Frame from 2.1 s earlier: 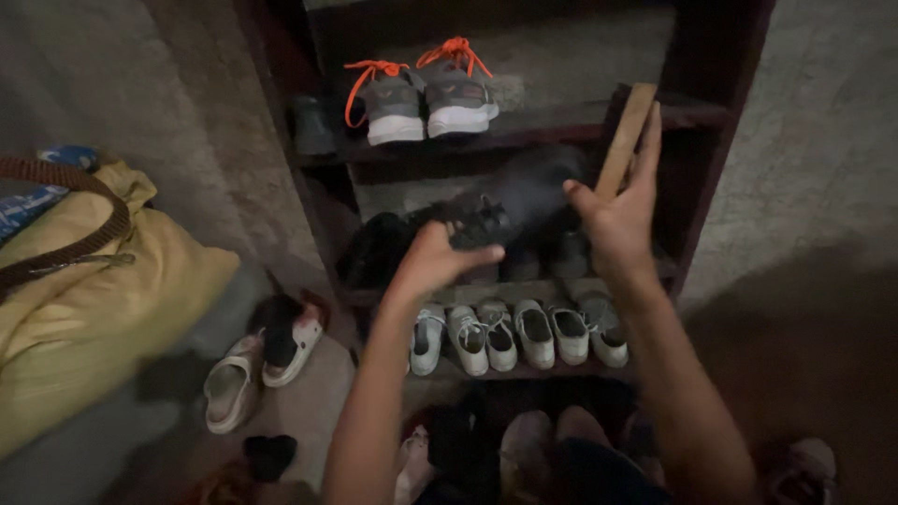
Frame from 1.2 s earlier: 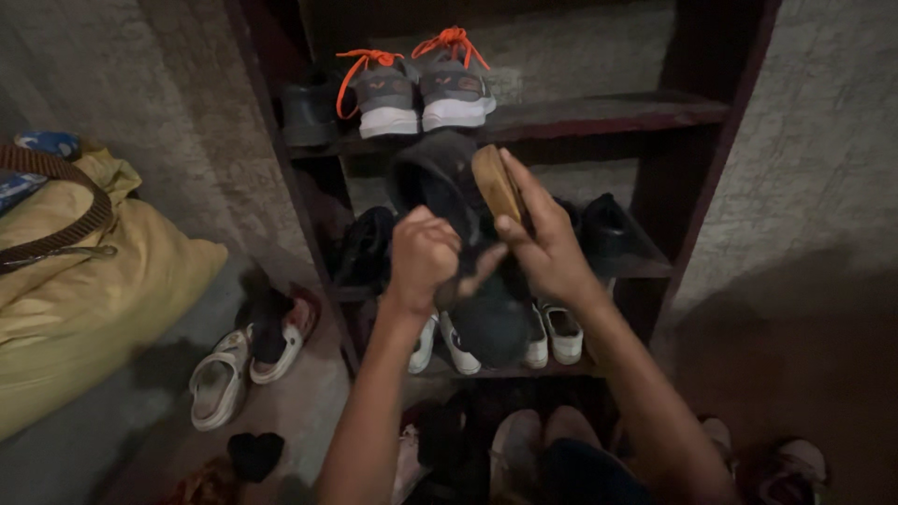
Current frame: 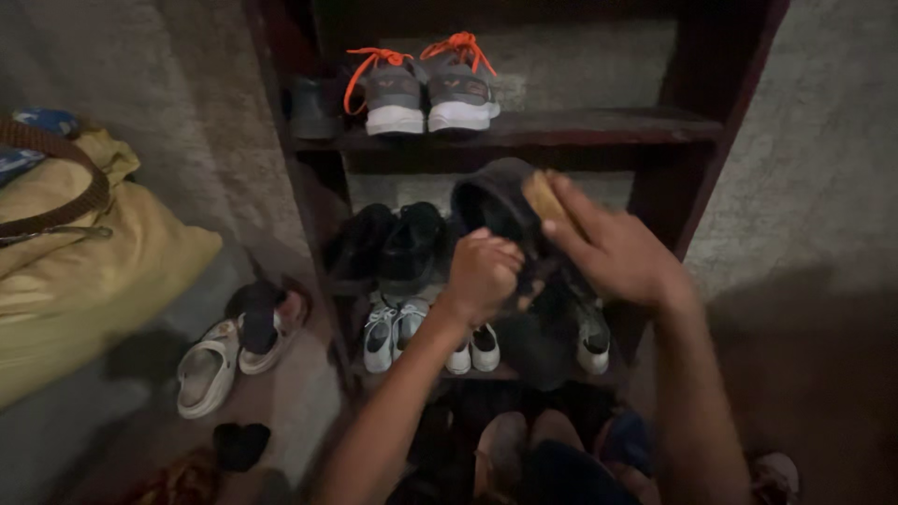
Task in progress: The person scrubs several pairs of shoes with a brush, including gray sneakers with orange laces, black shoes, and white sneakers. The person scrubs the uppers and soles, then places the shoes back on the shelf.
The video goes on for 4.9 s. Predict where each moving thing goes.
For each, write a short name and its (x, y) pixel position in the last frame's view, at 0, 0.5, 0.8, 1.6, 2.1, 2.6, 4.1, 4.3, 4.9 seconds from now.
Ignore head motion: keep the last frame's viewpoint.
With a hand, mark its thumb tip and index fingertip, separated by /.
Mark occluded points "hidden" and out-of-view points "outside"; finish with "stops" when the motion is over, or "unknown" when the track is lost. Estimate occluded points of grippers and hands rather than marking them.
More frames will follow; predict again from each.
black leather shoe: (519, 269) (545, 314) (530, 307) (506, 255) (508, 276) (490, 281) (509, 283) (489, 281) (466, 246)
wooden shoe brush: (549, 206) (563, 191) (552, 224) (543, 206) (547, 199) (532, 207) (559, 220) (538, 236) (492, 213)
left hand: (526, 271)/(520, 277) (564, 338)/(554, 338) (540, 291)/(519, 295) (519, 271)/(495, 280) (529, 263)/(497, 278) (505, 294)/(500, 294) (519, 268)/(495, 257) (452, 199)/(482, 220) (463, 225)/(479, 262)
right hand: (547, 220)/(556, 164) (562, 215)/(576, 140) (553, 228)/(558, 181) (550, 221)/(558, 168) (546, 211)/(556, 157) (532, 213)/(548, 163) (560, 201)/(540, 166) (525, 218)/(527, 176) (480, 220)/(502, 165)

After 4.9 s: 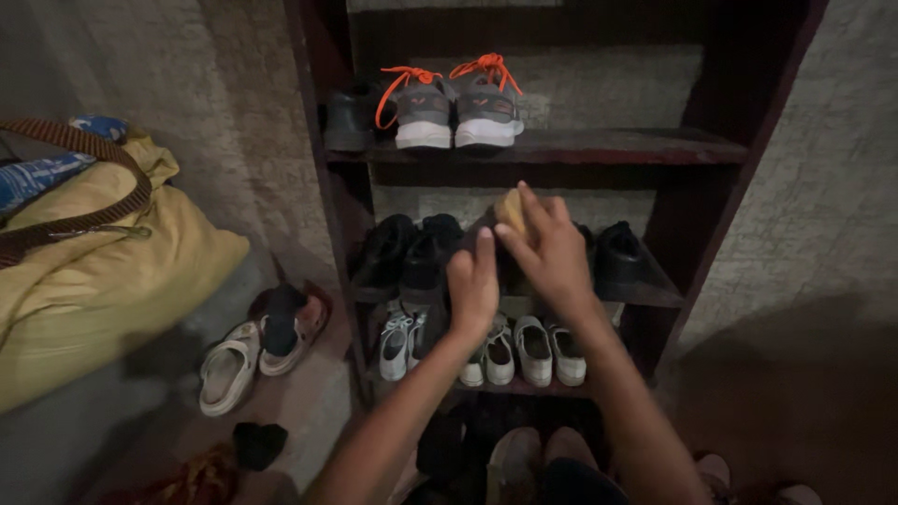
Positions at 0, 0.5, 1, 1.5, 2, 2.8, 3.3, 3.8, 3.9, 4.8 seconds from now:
black leather shoe: (484, 252) (473, 234) (452, 260) (468, 266) (460, 276) (452, 282) (502, 310) (466, 260) (485, 309) (483, 297)
wooden shoe brush: (512, 222) (499, 226) (514, 221) (500, 241) (537, 279) (500, 241) (502, 231) (502, 258) (508, 248) (601, 434)
left hand: (482, 233)/(496, 269) (471, 221)/(490, 266) (512, 273)/(505, 271) (519, 341)/(515, 345) (534, 322)/(513, 322) (525, 308)/(495, 310) (486, 261)/(502, 258) (456, 255)/(472, 244) (472, 266)/(485, 254) (471, 252)/(478, 251)
right hand: (500, 228)/(524, 177) (484, 236)/(510, 208) (497, 233)/(524, 209) (489, 259)/(511, 231) (523, 287)/(546, 273) (492, 257)/(503, 207) (492, 247)/(507, 201) (489, 265)/(500, 213) (499, 256)/(513, 194) (616, 457)/(601, 419)

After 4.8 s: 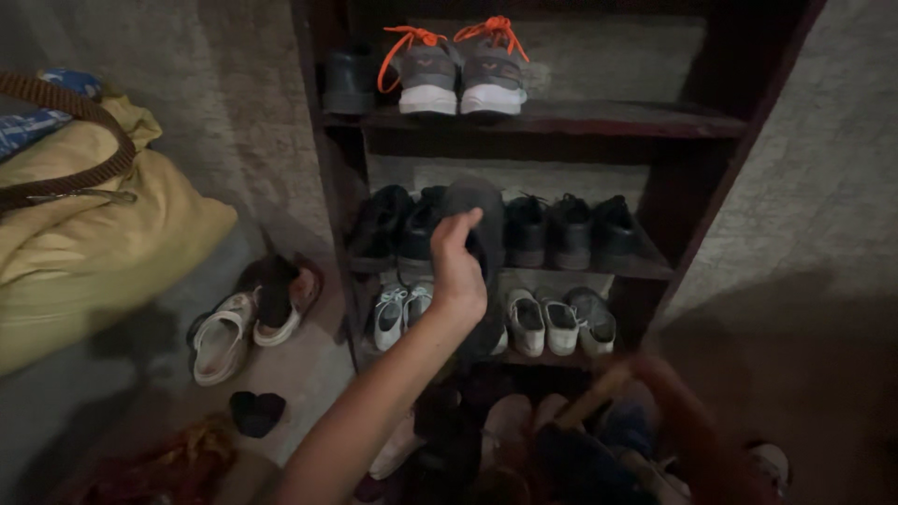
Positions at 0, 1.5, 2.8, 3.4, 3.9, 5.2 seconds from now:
black leather shoe: (480, 264) (503, 299) (560, 152) (587, 157) (580, 141) (338, 93)
gray sneaker with orange laces: (427, 79) (427, 79) (430, 75) (489, 67) (496, 60) (476, 80)
gray sneaker with orange laces: (492, 76) (492, 76) (500, 51) (549, 53) (559, 48) (538, 75)
black leather shoe: (348, 83) (348, 83) (348, 83) (348, 83) (348, 83) (293, 77)
left hand: (468, 218)/(475, 217) (527, 235)/(496, 241) (456, 111)/(397, 42) (515, 103)/(465, 34) (503, 74)/(457, 33) (312, 96)/(257, 35)
right hand: (607, 418)/(592, 383) (535, 347)/(503, 291) (464, 96)/(487, 49) (537, 75)/(553, 53) (545, 47)/(565, 33) (342, 74)/(364, 71)

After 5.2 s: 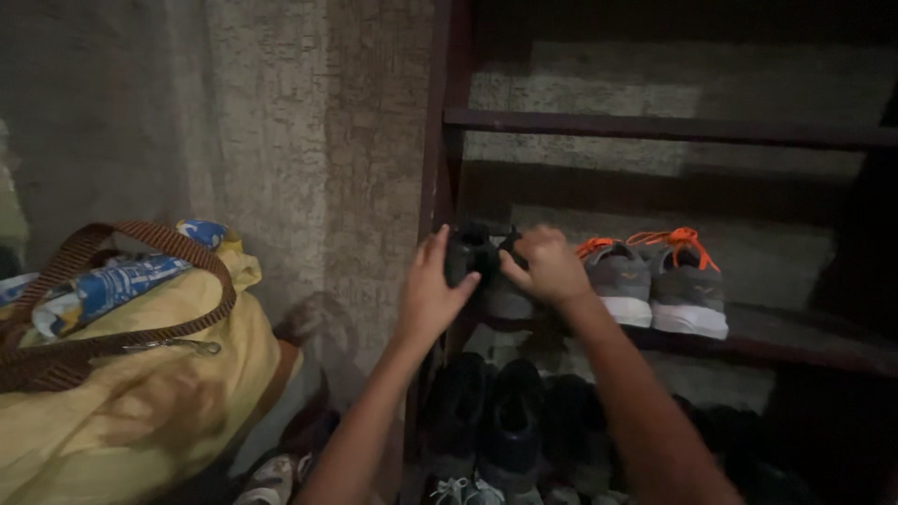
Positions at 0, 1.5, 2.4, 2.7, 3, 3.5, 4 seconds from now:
black leather shoe: (514, 285) (538, 262) (564, 285) stops
gray sneaker with orange laces: (617, 283) (617, 283) (648, 286) (652, 282) (636, 300) stops
gray sneaker with orange laces: (688, 290) (688, 290) (706, 292) (715, 284) (707, 311) stops
black leather shoe: (467, 262) (489, 254) (513, 280) stops
left hand: (477, 278)/(442, 224) (508, 284)/(487, 231) (669, 320)/(621, 257) (676, 318)/(620, 253) (663, 368)/(611, 307) outside/(595, 461) outside
right hand: (504, 261)/(522, 259) (528, 288)/(530, 222) (679, 303)/(734, 279) (681, 291)/(740, 270) (722, 328)/(785, 294) outside outside

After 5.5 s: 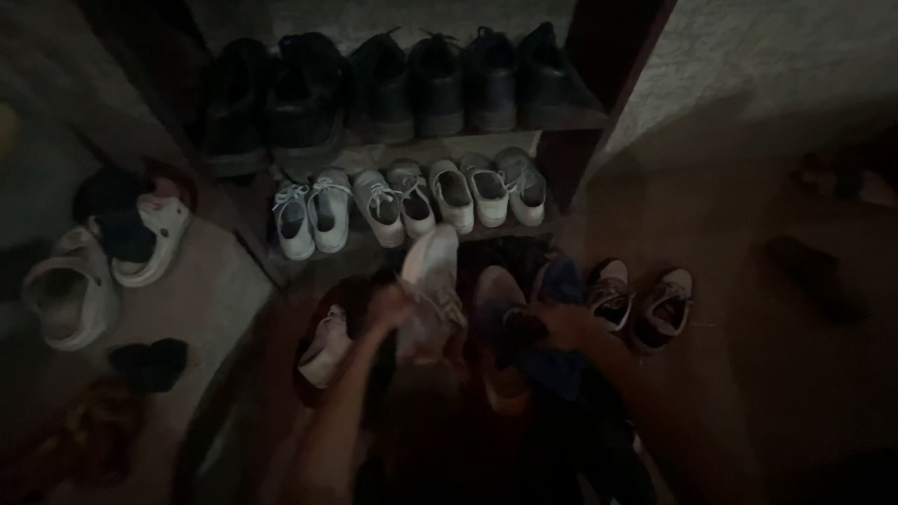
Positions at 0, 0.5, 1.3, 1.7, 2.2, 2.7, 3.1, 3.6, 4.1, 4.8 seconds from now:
wooden shoe brush: (523, 331) (514, 333) (510, 332) (603, 212) outside (429, 110) (463, 84) (403, 185) (442, 148) (444, 192)
pale gray sneaker with white sole: (429, 295) (376, 315) (377, 323) (438, 311) (437, 91) (379, 35) (412, 74) (345, 68) (397, 95) (402, 89)
left hand: (418, 300)/(413, 299) (356, 301)/(354, 297) (375, 332)/(355, 322) (434, 302)/(427, 290) (432, 109)/(400, 102) (357, 55)/(338, 92) (396, 103)/(379, 113) (333, 72)/(337, 103) (383, 89)/(372, 112) (393, 110)/(379, 115)
right hand: (531, 344)/(523, 317) (527, 344)/(519, 310) (518, 336)/(510, 310) (614, 188)/(589, 185) outside (422, 139)/(462, 35) (447, 93)/outside (401, 220)/(419, 108) (429, 165)/(463, 59) (422, 197)/(453, 123)

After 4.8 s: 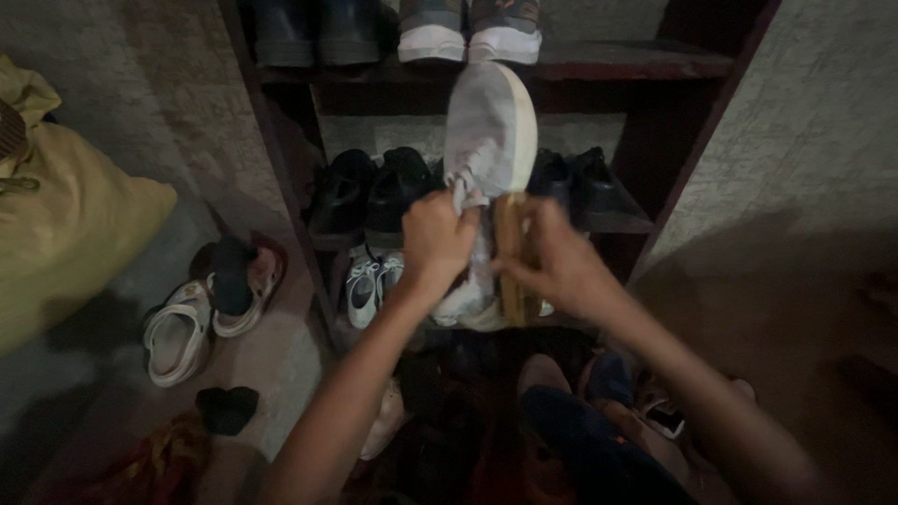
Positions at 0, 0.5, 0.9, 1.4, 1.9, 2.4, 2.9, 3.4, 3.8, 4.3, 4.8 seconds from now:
wooden shoe brush: (511, 260) (571, 195) (517, 278) (565, 232) (605, 183) (553, 239) (584, 217) (590, 217) (573, 223) (535, 250) (591, 192)
pale gray sneaker with white sole: (484, 189) (514, 208) (504, 202) (536, 201) (538, 205) (533, 208) (529, 221) (523, 206) (522, 205) (514, 208) (530, 208)
left hand: (476, 203)/(465, 206) (504, 223)/(496, 219) (493, 222)/(478, 223) (512, 236)/(501, 224) (519, 247)/(508, 219) (519, 246)/(516, 221) (517, 257)/(513, 238) (508, 252)/(506, 230) (506, 251)/(500, 230) (501, 252)/(494, 231) (511, 251)/(510, 235)
right hand: (495, 262)/(520, 213) (554, 196)/(592, 160) (506, 311)/(525, 265) (543, 255)/(577, 210) (591, 192)/(637, 154) (537, 248)/(577, 199) (565, 217)/(617, 173) (568, 223)/(613, 183) (555, 261)/(588, 206) (521, 285)/(542, 231) (581, 228)/(601, 177)

